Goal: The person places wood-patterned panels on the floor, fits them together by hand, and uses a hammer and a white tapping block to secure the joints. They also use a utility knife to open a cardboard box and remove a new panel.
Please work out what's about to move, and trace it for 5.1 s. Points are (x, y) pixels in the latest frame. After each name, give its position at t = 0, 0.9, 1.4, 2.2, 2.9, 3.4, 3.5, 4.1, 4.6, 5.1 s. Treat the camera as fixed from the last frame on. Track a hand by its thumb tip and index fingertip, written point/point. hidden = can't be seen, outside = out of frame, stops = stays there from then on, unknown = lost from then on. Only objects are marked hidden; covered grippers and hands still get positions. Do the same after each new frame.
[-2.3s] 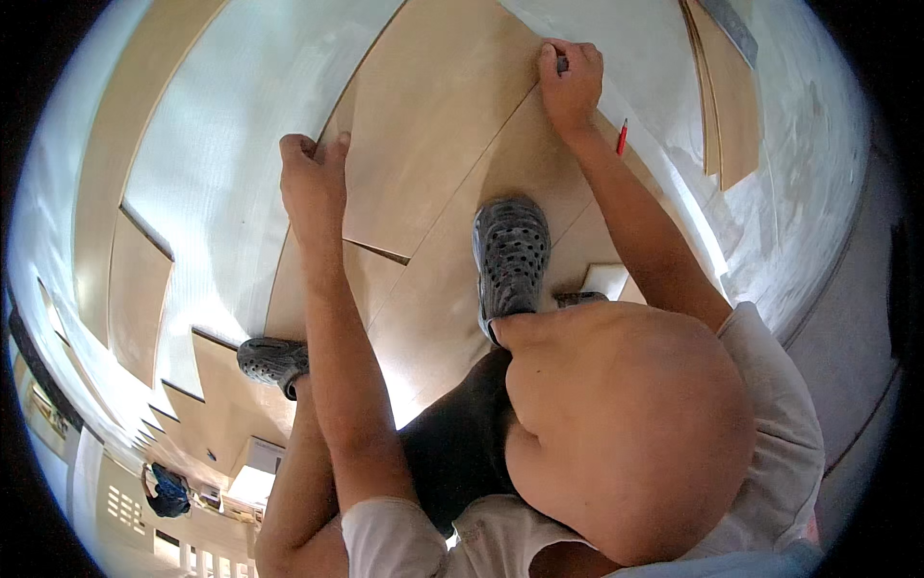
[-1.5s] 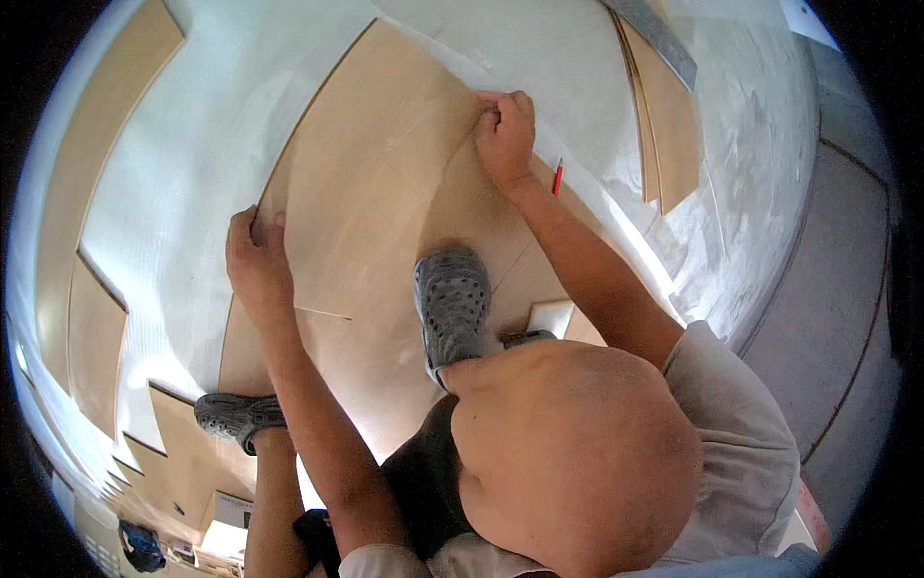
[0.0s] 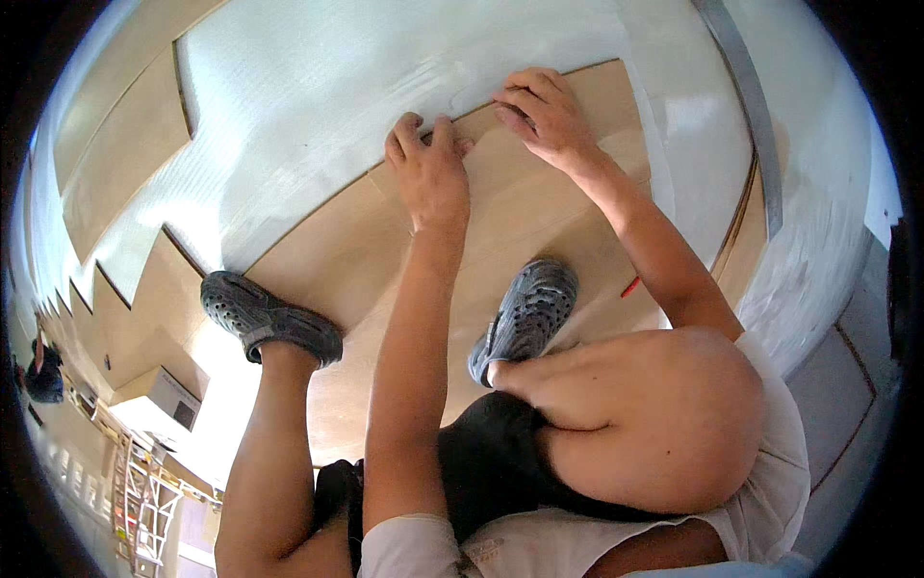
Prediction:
wood-patterned floor panel: (513, 162) (516, 172) (514, 170) (542, 160) (560, 172) stops
claw hammer with yellow handle: hidden hidden hidden hidden (577, 382) (571, 383) (598, 371) (652, 113) (767, 112) (725, 119)
white tapping block: (593, 368) (593, 368) (593, 368) (593, 368) (593, 368) (588, 371) (615, 358) (669, 95) (678, 110) (678, 110)
left hand: (464, 145)/(447, 122) (459, 145)/(441, 121) (456, 147)/(437, 122) (445, 158)/(430, 126) (512, 120)/(489, 90) (510, 117)/(503, 92) (508, 114)/(503, 93) (502, 116)/(512, 96) (537, 117)/(546, 92) (545, 116)/(549, 98)
right hand: (506, 108)/(504, 95) (496, 106)/(495, 98) (499, 107)/(495, 97) (520, 151)/(535, 102) (587, 356)/(604, 350) (547, 380)/(572, 377) (574, 368)/(592, 364) (630, 130)/(652, 117) (745, 117)/(754, 118) (729, 136)/(735, 136)

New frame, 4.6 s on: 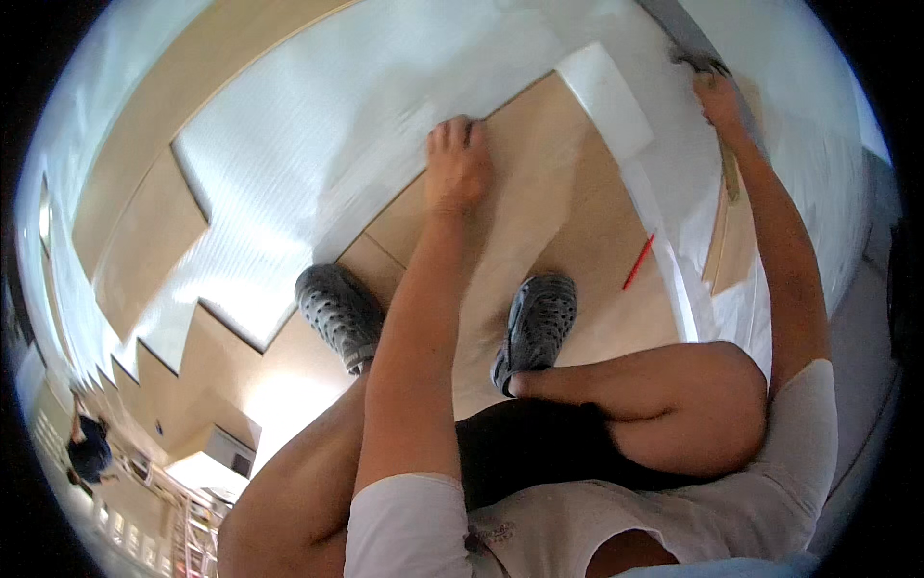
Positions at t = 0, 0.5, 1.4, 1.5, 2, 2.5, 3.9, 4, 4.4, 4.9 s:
claw hammer with yellow handle: (705, 69) (667, 91) (664, 93) (672, 89) (665, 95) (622, 84) (610, 255) (606, 256) (594, 269) (594, 269)
white tapping block: (606, 101) (606, 101) (606, 101) (606, 101) (606, 101) (606, 101) (601, 271) (599, 271) (584, 281) (584, 281)
red pencil: (638, 262) (638, 262) (638, 262) (638, 262) (638, 262) (638, 262) (638, 262) (638, 262) (644, 247) (633, 206)
left hand: (477, 150)/(479, 125) (482, 149)/(483, 130) (477, 153)/(480, 131) (478, 152)/(481, 130) (480, 150)/(481, 130) (459, 154)/(461, 136) (547, 120)/(553, 103) (553, 125)/(557, 108) (584, 176)/(588, 164) (569, 165)/(581, 156)
right hand: (686, 82)/(697, 80) (677, 106)/(684, 104) (677, 106)/(685, 99) (677, 109)/(683, 104) (673, 118)/(679, 107) (608, 106)/(624, 105) (585, 271)/(599, 265) (582, 271)/(595, 265) (610, 257)/(615, 260) (599, 227)/(610, 218)

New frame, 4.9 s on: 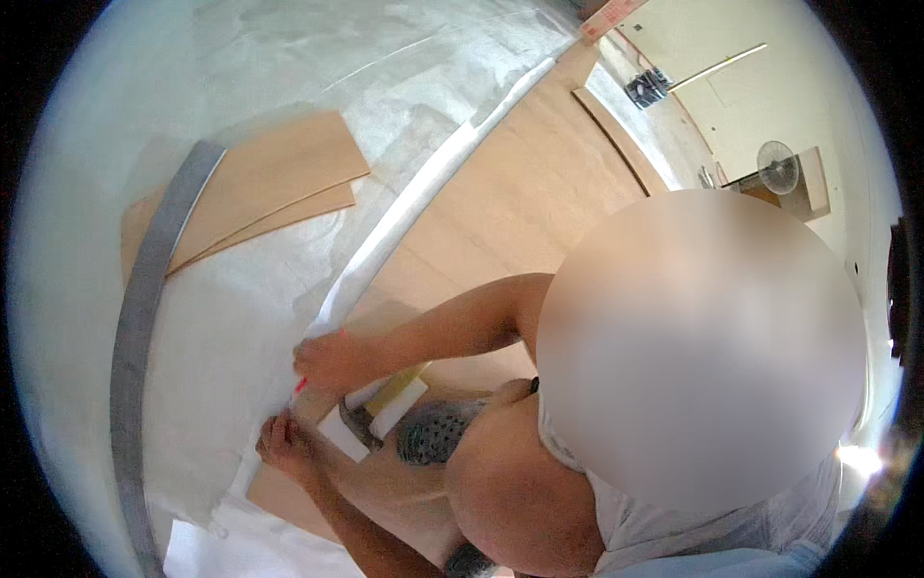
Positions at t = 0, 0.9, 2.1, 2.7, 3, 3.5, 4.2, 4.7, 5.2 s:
red pencil: (300, 386) (326, 411) (319, 376) (330, 448) (334, 487) outside outside (196, 526) (189, 477)
left hand: (295, 424)/(283, 412) outside outside outside outside outside outside outside outside
right hand: (337, 388)/(323, 375) (345, 406)/(327, 399) (328, 378)/(316, 371) (334, 452)/(329, 436) (339, 489)/(334, 472) outside outside (206, 542)/(199, 516) (202, 489)/(194, 462)

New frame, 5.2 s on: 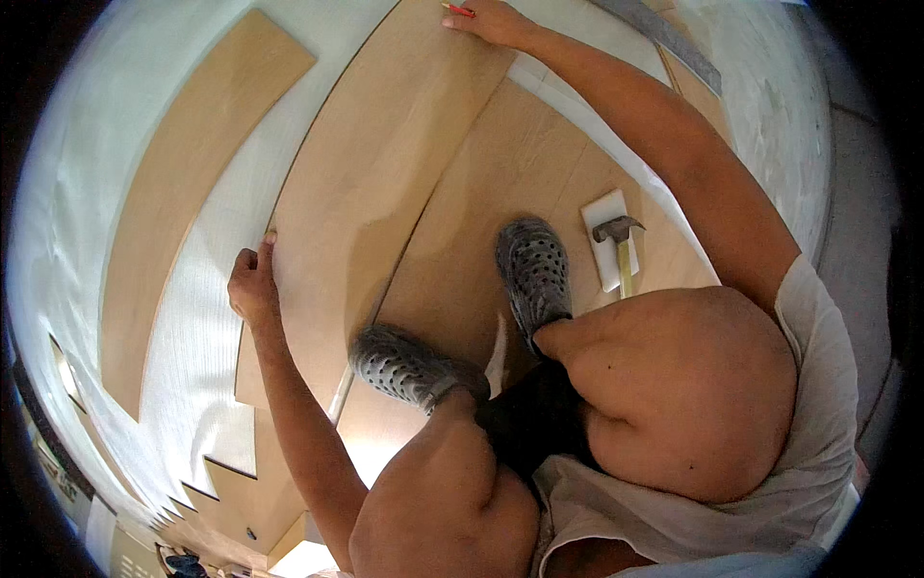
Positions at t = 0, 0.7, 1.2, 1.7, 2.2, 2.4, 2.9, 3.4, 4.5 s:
wood-patterned floor panel: (361, 181) (359, 178) (385, 205) (363, 224) (357, 238) (354, 238) (346, 266) (337, 258) (345, 249)
red pencil: (461, 10) hidden hidden outside (497, 15) (501, 19) (308, 184) (318, 163) (324, 162)
left hand: (272, 235)/(263, 271) (282, 232)/(275, 267) (305, 184)/(289, 215) (288, 219)/(293, 245) (281, 242)/(285, 265) (282, 245)/(287, 266) (276, 275)/(277, 299) (279, 244)/(281, 266) (278, 298)/(263, 303)
right hand: (445, 22)/(464, 20) (445, 15)/(459, 12) outside (486, 9)/(505, 5) (479, 29)/(498, 23) (479, 36)/(494, 25) (312, 182)/(290, 166) (306, 171)/(291, 155) (322, 163)/(298, 154)

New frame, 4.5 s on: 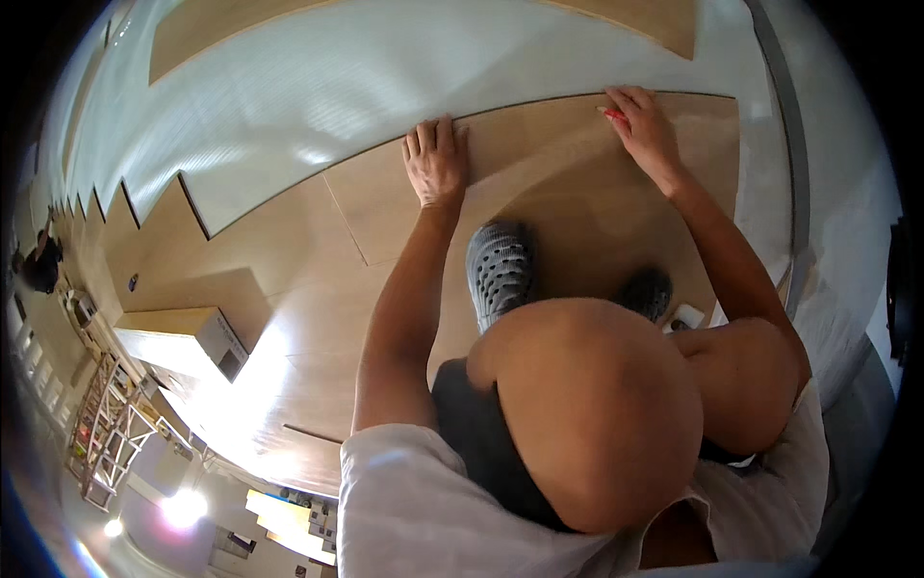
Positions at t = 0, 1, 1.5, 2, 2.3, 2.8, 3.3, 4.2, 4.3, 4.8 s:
wood-patterned floor panel: (537, 162) (554, 180) stops
claw hammer with yellow handle: (679, 327) (687, 341) (661, 342) (681, 224) (698, 232) (668, 78) (386, 54) (388, 91) (396, 80) (785, 188)
white tapping block: (686, 318) (688, 343) (671, 336) (687, 210) (676, 214) (423, 123) (422, 127) (426, 125) (428, 123) (489, 114)
red pencil: (615, 114) (695, 345) (654, 364) (696, 254) (726, 256) (727, 96) hidden hidden hidden (807, 217)
left hand: (463, 130)/(447, 119) (421, 162)/(406, 141) (468, 162)/(454, 136) (643, 226)/(667, 185) (632, 217)/(659, 162) (401, 165)/(382, 94) (402, 158)/(380, 96) (405, 156)/(381, 93) (405, 157)/(382, 92) (449, 163)/(451, 79)
right hand: (612, 113)/(609, 88) (692, 340)/(710, 331) (641, 355)/(658, 358) (685, 254)/(702, 245) (716, 264)/(726, 239) (731, 117)/(730, 93) outside (448, 28)/(439, 20) (488, 23)/(482, 9) (797, 231)/(803, 204)

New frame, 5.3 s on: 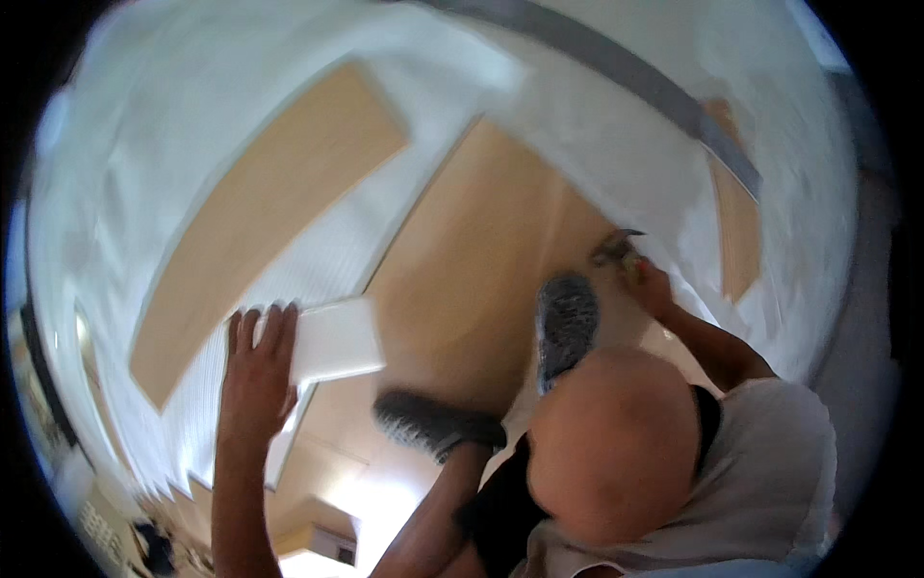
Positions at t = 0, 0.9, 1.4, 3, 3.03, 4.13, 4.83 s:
claw hammer with yellow handle: (619, 250) (588, 263) (567, 95) (574, 72) (573, 73) (608, 282) (573, 284)
white tapping block: (325, 342) (511, 148) (495, 134) (514, 122) (517, 124) (581, 303) (556, 296)
red pencil: (640, 266) (610, 279) hidden (591, 68) (592, 74) (617, 295) (573, 299)
left hand: (287, 355)/(304, 298) (492, 168)/(516, 118) (517, 220)/(490, 148) (533, 210)/(516, 140) (536, 211)/(514, 142) (460, 311)/(457, 272) (459, 263)/(482, 229)
right hand: (627, 277)/(639, 270) (593, 287)/(603, 267) (588, 110)/(583, 86) (590, 95)/(589, 71) (588, 97)/(587, 74) (601, 297)/(614, 291) (560, 316)/(579, 301)

